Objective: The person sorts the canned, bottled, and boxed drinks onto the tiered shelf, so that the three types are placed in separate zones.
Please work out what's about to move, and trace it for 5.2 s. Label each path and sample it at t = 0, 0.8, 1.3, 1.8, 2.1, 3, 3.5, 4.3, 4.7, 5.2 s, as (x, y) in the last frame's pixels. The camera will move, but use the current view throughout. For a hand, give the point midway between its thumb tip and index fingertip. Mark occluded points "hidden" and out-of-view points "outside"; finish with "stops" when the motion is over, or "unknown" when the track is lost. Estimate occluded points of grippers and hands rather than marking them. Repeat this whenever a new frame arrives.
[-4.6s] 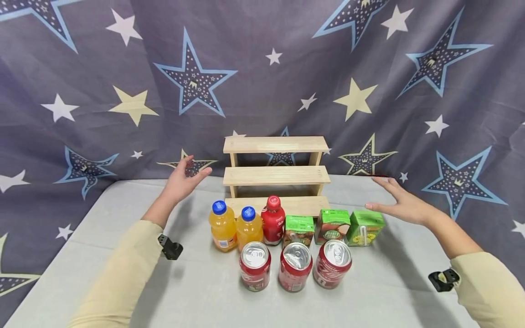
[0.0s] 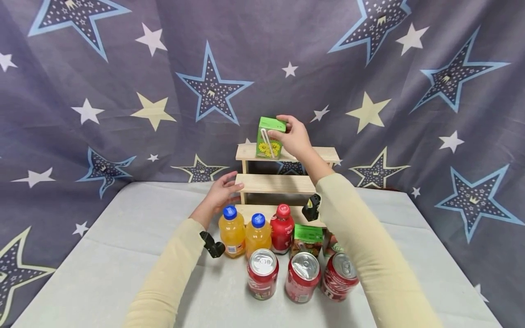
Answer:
right hand: (268, 124) (259, 124) (258, 123) (258, 123) (258, 122) (260, 122) (265, 123) (283, 141) (293, 155) (306, 178)

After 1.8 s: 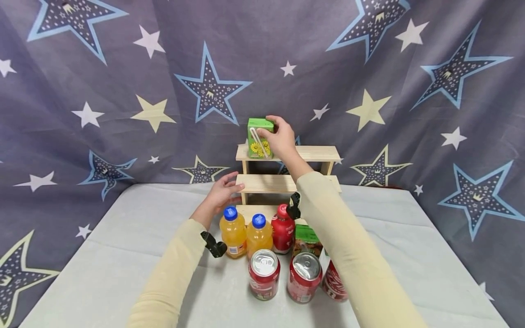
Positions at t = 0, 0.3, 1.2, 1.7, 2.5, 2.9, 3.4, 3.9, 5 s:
right hand: (257, 123) (257, 122) (259, 123) (264, 123) (283, 140) (293, 155) (306, 177) (321, 203) (343, 229)

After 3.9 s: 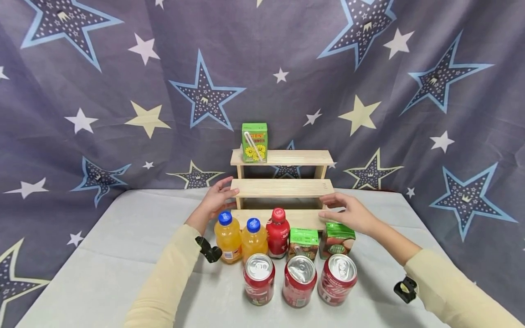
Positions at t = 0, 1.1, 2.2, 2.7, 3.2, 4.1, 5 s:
green juice carton with red fruit: (338, 238) (338, 238) (336, 239) (341, 234) (345, 221) (332, 209) (323, 191)
right hand: (315, 205) (336, 231) (340, 230) (345, 222) (350, 208) (337, 195) (327, 178)

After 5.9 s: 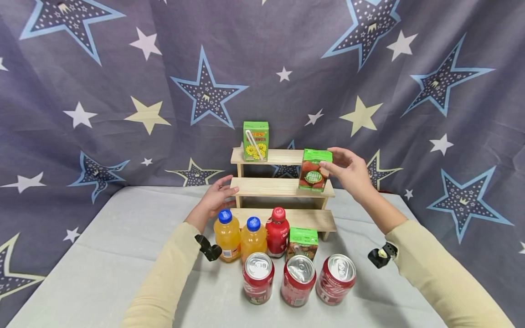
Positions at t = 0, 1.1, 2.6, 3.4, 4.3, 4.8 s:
green juice carton with red fruit: (315, 170) (299, 154) (283, 143) stops
right hand: (318, 156) (302, 137) (285, 127) (285, 126) (291, 129) (297, 136)

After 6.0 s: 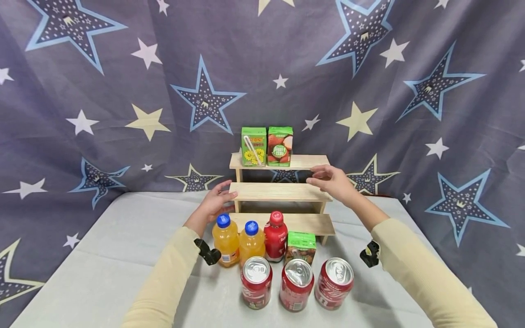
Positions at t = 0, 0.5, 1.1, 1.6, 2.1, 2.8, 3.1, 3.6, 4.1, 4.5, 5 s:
green juice carton with pineapple picture: (301, 247) (301, 247) (301, 247) (301, 247) (301, 247) (301, 247) (300, 247) (305, 246) (314, 240) (318, 234) (324, 226)
right hand: (303, 174) (302, 191) (304, 209) (305, 225) (303, 236) (299, 241) (299, 240) (304, 236) (314, 228) (320, 221) (328, 212)

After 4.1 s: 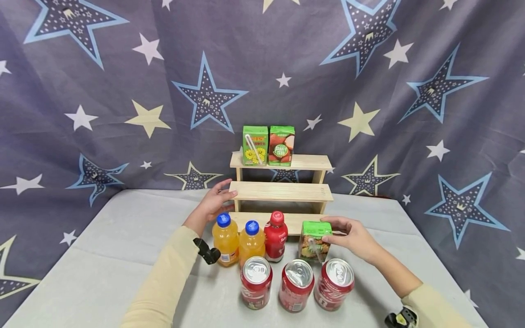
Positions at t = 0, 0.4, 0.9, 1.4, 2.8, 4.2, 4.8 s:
green juice carton with pineapple picture: (315, 241) (319, 234) (325, 227) (330, 215) (339, 183) (332, 161) (325, 153)
right hand: (315, 228) (321, 221) (329, 212) (333, 200) (346, 168) (338, 144) (329, 137)

